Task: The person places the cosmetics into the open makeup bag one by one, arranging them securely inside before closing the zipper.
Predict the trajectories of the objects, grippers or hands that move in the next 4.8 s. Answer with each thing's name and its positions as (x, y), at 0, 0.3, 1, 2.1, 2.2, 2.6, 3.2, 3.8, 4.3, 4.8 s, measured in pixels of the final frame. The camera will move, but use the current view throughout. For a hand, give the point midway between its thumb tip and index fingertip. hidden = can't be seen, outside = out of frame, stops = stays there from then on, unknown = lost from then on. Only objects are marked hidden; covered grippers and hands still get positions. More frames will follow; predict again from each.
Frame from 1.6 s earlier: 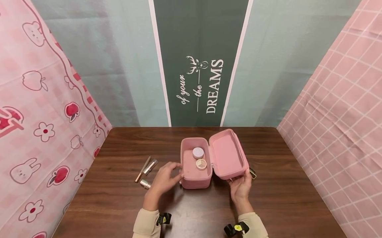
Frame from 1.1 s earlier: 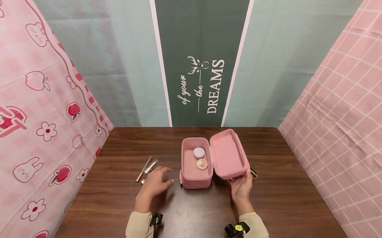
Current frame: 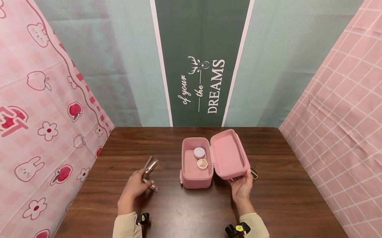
slim rose-gold makeup pencil: (146, 167) (146, 167) (145, 168) (145, 167) (145, 167) (144, 169) (142, 167) (147, 165) (153, 161) (161, 161)
left hand: (152, 177) (149, 174) (143, 176) (143, 177) (142, 177) (141, 177) (139, 177) (145, 176) (153, 174) (162, 173)

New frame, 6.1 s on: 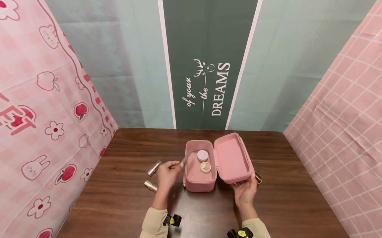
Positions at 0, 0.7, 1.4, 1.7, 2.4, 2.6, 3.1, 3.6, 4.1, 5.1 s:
slim rose-gold makeup pencil: (183, 161) (188, 150) (196, 153) (199, 150) (195, 154) (193, 155) (192, 157) (195, 161) (198, 168) (197, 167)
left hand: (184, 165) (189, 160) (199, 162) (203, 161) (201, 162) (199, 165) (197, 165) (198, 164) (198, 162) (193, 171)

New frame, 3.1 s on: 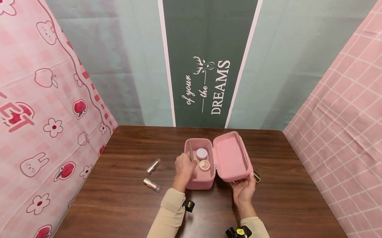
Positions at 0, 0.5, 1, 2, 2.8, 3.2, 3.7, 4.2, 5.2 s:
slim rose-gold makeup pencil: (192, 155) (194, 159) (197, 167) stops
left hand: (196, 164) (197, 163) (197, 160) (192, 170) (176, 172) (168, 172) (156, 172) (155, 172) (157, 169)

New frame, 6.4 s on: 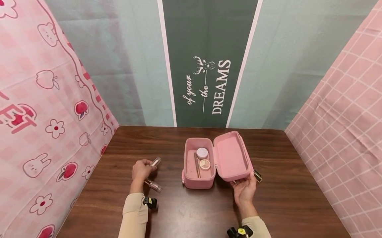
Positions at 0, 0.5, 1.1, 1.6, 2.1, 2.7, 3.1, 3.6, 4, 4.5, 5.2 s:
gold lipstick with clear cap: (155, 163) (161, 162) (166, 157) (171, 154) (177, 149) (184, 144) (191, 140) (194, 138) (195, 138) (194, 138) (193, 140)
left hand: (156, 168) (162, 167) (168, 161) (174, 157) (180, 151) (188, 146) (193, 143) (196, 142) stops

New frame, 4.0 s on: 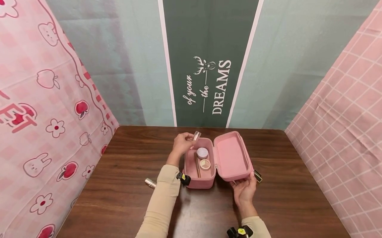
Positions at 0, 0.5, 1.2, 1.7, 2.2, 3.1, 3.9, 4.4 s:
gold lipstick with clear cap: (196, 138) (194, 138) (193, 140) (193, 145) (194, 147) (194, 149) stops

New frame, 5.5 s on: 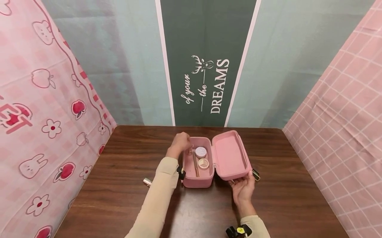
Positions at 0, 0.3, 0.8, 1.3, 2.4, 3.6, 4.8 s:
left hand: (193, 145) (193, 147) (188, 157) (186, 162) (165, 176) (152, 188) (153, 183)

